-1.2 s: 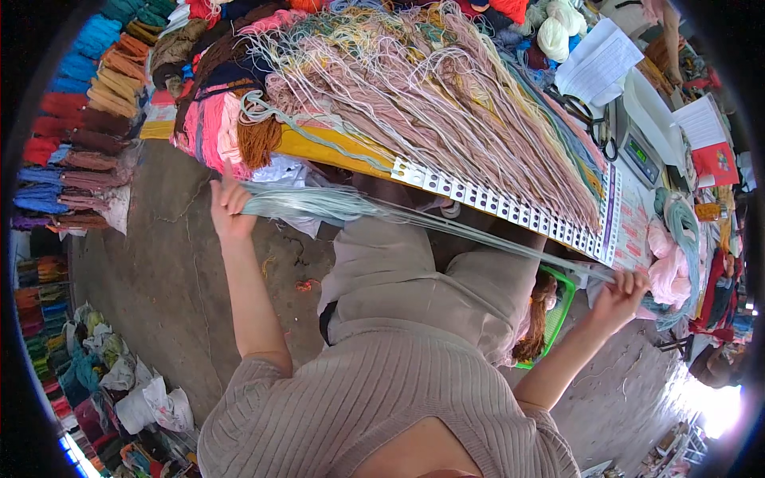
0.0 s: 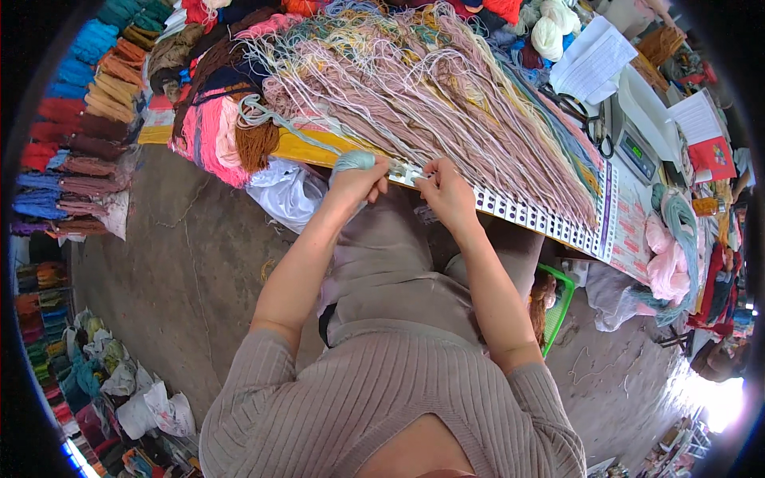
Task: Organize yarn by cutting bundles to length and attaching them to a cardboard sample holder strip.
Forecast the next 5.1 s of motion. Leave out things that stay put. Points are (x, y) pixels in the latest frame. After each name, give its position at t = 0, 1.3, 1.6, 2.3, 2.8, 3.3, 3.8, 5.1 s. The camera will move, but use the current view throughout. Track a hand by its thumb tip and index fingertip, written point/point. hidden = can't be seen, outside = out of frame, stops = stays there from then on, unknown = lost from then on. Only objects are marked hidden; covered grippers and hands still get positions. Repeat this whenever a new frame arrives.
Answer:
pale blue-green yarn bundle: (354, 164) (308, 179) (382, 206) (370, 201) (366, 199) (322, 206) (324, 208) (357, 161)
pale blue-green yarn strands: (404, 173) (359, 162) (338, 150) stops
pale blue-green yarn strands: hidden hidden hidden (407, 207) (406, 210) (473, 225) (468, 213) (422, 170)
left hand: (390, 164)/(391, 172) (316, 151)/(331, 152) (390, 180)/(421, 186) (376, 171)/(403, 172) (378, 171)/(405, 176) (268, 174)/(285, 183) (398, 178)/(409, 188) (398, 166)/(412, 153)
right hand: (419, 182)/(431, 175) (411, 193)/(417, 186) (404, 209)/(401, 212) (428, 206)/(419, 214) (424, 210)/(418, 218) (596, 249)/(586, 243) (455, 193)/(457, 186) (439, 185)/(442, 186)

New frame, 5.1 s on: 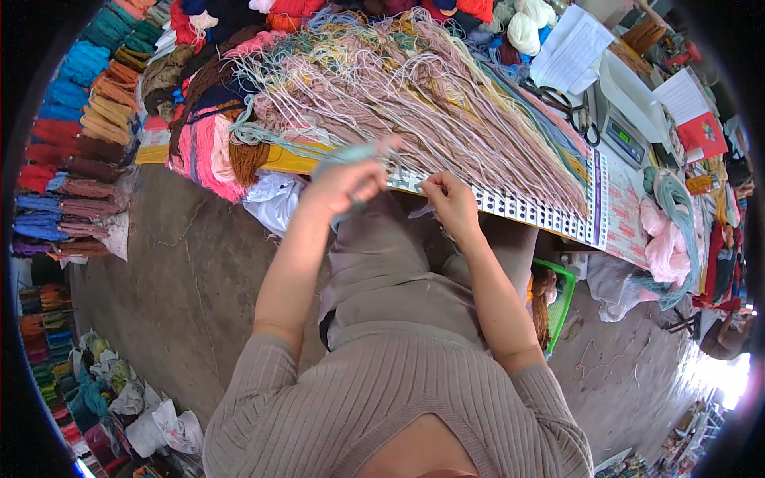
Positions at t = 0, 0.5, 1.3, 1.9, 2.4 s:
pale blue-green yarn bundle: (344, 167) (291, 176) (383, 213) (381, 214) (376, 208)
pale blue-green yarn strands: (406, 171) (338, 152) (331, 153) stops
left hand: (384, 169)/(398, 156) (247, 119)/(258, 123) (382, 180)/(414, 181) (387, 181)/(416, 182) (376, 173)/(402, 174)
right hand: (427, 185)/(430, 186) (411, 196)/(425, 182) (418, 211)/(411, 216) (418, 211)/(413, 215) (433, 210)/(424, 212)

